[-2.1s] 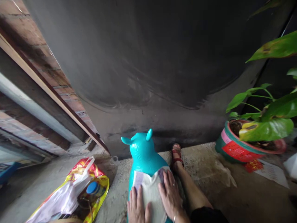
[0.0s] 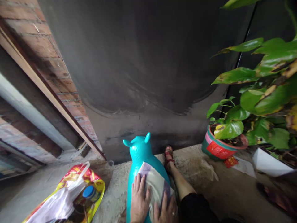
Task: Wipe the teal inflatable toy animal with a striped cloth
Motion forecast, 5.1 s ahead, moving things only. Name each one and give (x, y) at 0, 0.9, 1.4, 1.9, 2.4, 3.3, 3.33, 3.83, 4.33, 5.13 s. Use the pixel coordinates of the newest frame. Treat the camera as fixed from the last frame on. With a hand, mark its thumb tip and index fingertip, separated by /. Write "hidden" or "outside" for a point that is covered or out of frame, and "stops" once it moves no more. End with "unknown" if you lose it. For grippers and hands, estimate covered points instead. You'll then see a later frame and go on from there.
white and purple striped cloth: (156, 188) (151, 207) (144, 182) (148, 202) (143, 178) (152, 198) (152, 198) (149, 177) (155, 190) (153, 194)
left hand: (146, 188)/(144, 176) (139, 215)/(137, 199) (137, 190)/(133, 182) unknown

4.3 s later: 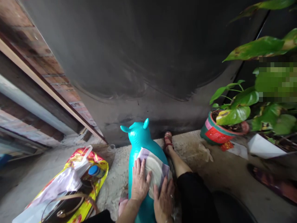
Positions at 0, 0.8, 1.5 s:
left hand: (148, 173)/(143, 161) (147, 183)/(147, 170) (143, 176)/(139, 165)
right hand: (156, 188)/(163, 179) (158, 165)/(160, 155) (152, 170)/(159, 160)

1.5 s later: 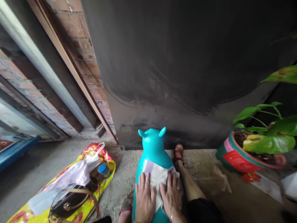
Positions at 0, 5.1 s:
white and purple striped cloth: (158, 180) (156, 202)
left hand: (151, 188)/(148, 175) (131, 176)/(137, 169)
right hand: (161, 183)/(169, 173) (178, 169)/(176, 158)

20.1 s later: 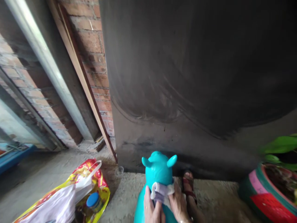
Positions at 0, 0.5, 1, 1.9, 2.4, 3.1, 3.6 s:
white and purple striped cloth: (162, 194) outside outside outside outside outside outside
left hand: (160, 206)/(162, 196) outside outside outside outside outside/(144, 217) outside/(143, 217)

